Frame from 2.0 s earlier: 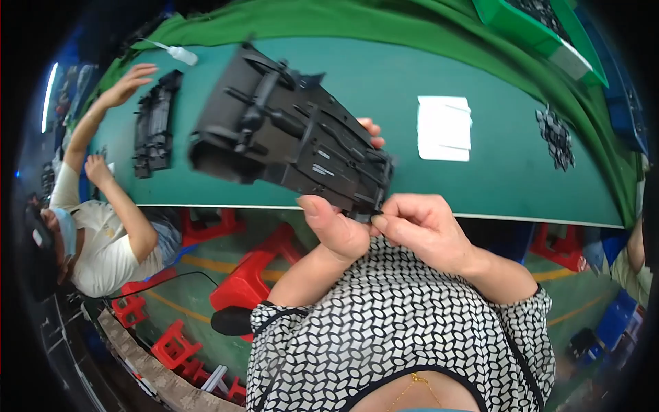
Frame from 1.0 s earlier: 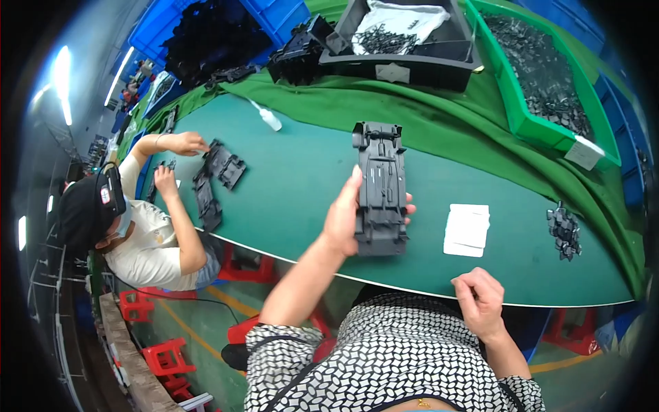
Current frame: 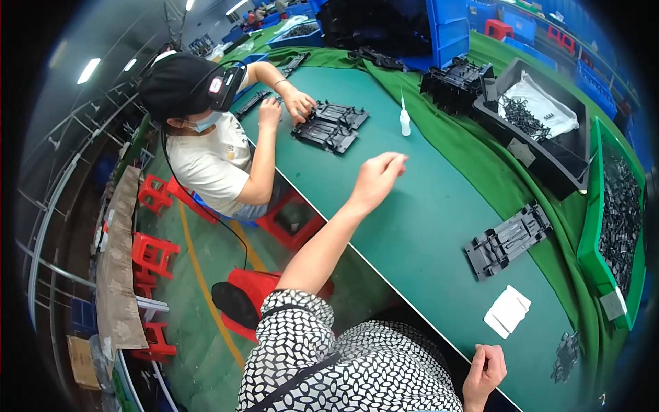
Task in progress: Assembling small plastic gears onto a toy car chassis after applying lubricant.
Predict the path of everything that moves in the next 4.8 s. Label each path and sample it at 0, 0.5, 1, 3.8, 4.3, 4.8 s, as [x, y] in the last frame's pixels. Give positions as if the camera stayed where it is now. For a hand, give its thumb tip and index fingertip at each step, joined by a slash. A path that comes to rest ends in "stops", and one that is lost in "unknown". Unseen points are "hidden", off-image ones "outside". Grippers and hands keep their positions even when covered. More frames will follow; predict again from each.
left hand: [401, 159]/[405, 161] [350, 176]/[351, 172] [322, 164]/[322, 161] unknown

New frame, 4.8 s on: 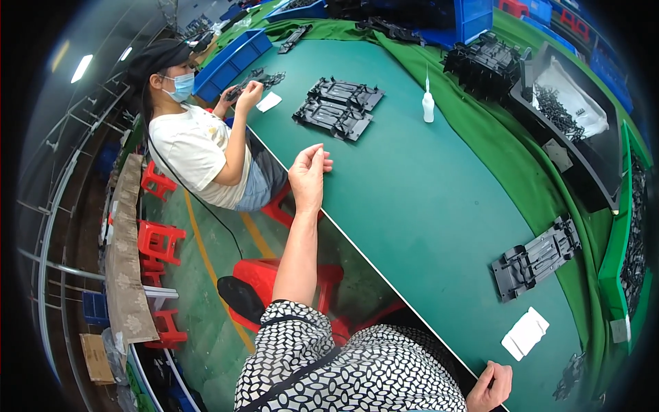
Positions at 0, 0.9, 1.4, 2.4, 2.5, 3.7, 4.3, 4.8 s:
black toy car chassis: [333, 118] [330, 119] [324, 85] [341, 105] [387, 120] [528, 196] [502, 187] [507, 192]
black toy car chassis: [348, 95] [348, 95] [348, 95] [332, 123] [374, 144] [527, 227] stops
right hand: [493, 365]/[492, 365] [491, 364]/[491, 364] [494, 362]/[493, 364] [479, 364]/[483, 367] [478, 365]/[481, 368] [476, 360]/[482, 363] stops

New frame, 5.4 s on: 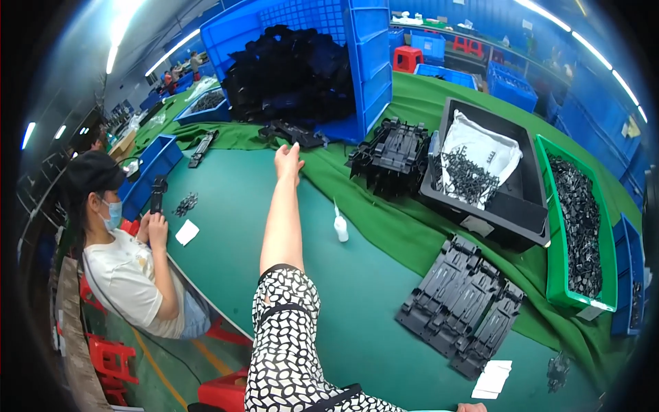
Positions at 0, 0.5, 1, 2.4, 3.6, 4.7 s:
left hand: [297, 143]/[286, 145] [303, 136]/[295, 134] [299, 139]/[293, 139] [288, 289]/[283, 281] [274, 253]/[263, 235] [275, 257]/[264, 236]
right hand: [456, 410]/[456, 409] [460, 405]/[461, 404] [460, 406]/[462, 403] outside [355, 59]/[392, 60] [359, 61]/[393, 63]

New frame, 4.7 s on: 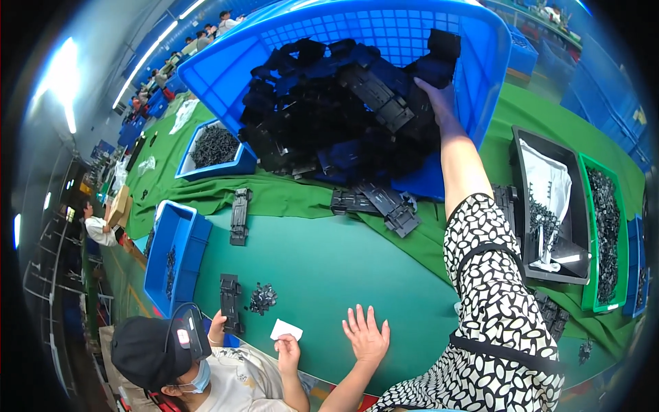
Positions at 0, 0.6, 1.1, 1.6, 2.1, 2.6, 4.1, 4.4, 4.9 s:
bunch of black toy car chassis: [430, 72] [389, 87] [391, 99] [385, 120] [382, 122] [355, 171] [375, 271] stops
right hand: [414, 82]/[446, 76] [385, 103]/[407, 72] [390, 116]/[417, 86] [384, 142]/[410, 107] [393, 135]/[421, 96] [379, 179]/[371, 132] [413, 127]/[424, 124] [404, 140]/[413, 137] [413, 127]/[407, 133]

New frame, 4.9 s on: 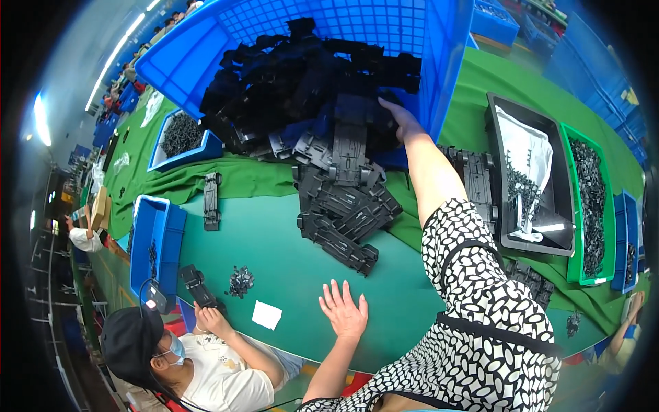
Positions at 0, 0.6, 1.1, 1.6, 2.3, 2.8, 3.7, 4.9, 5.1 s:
bunch of black toy car chassis: [379, 119] [359, 126] [363, 92] [298, 111] [303, 189] [303, 189] [303, 189] hidden hidden
black toy car chassis: hidden hidden hidden hidden hidden hidden [367, 81] [309, 121] [289, 145]
right hand: [380, 97]/[375, 103] [359, 104]/[352, 111] [351, 115]/[365, 105] [314, 151]/[312, 114] [306, 103]/[324, 78] [300, 122]/[298, 101] [377, 85]/[390, 73] [321, 134]/[334, 117] [300, 157]/[310, 141]

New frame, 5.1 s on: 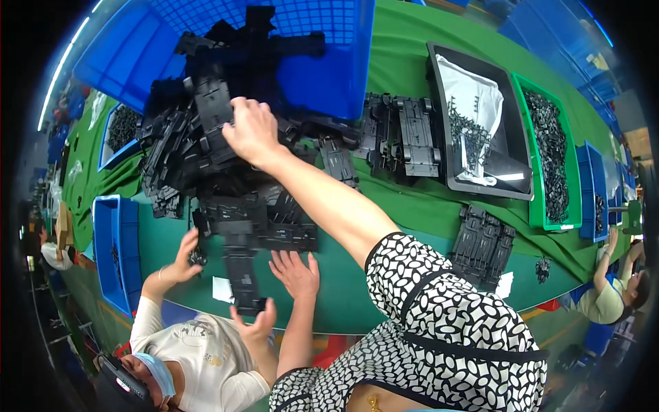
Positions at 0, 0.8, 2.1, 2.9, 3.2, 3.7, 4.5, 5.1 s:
black toy car chassis: [216, 115] [224, 142] stops
black toy car chassis: [332, 128] [308, 110] [313, 114] [492, 259] [488, 326] [519, 291] [374, 266] [412, 276]
black toy car chassis: [339, 165] [339, 165] [324, 169] [292, 210] [276, 169] [279, 174] stops
left hand: [309, 256]/[292, 252] [309, 253]/[293, 248] [331, 197]/[324, 196] [289, 251]/[287, 248] [272, 209]/[265, 204] [265, 212]/[249, 207] [306, 289]/[273, 283] [310, 315]/[275, 312]
right hand: [229, 126]/[238, 108] [323, 120]/[323, 115] [326, 131]/[324, 128] [504, 300]/[493, 287] [492, 360]/[487, 349] [524, 318]/[519, 308] [384, 264]/[375, 263] [414, 287]/[410, 283]

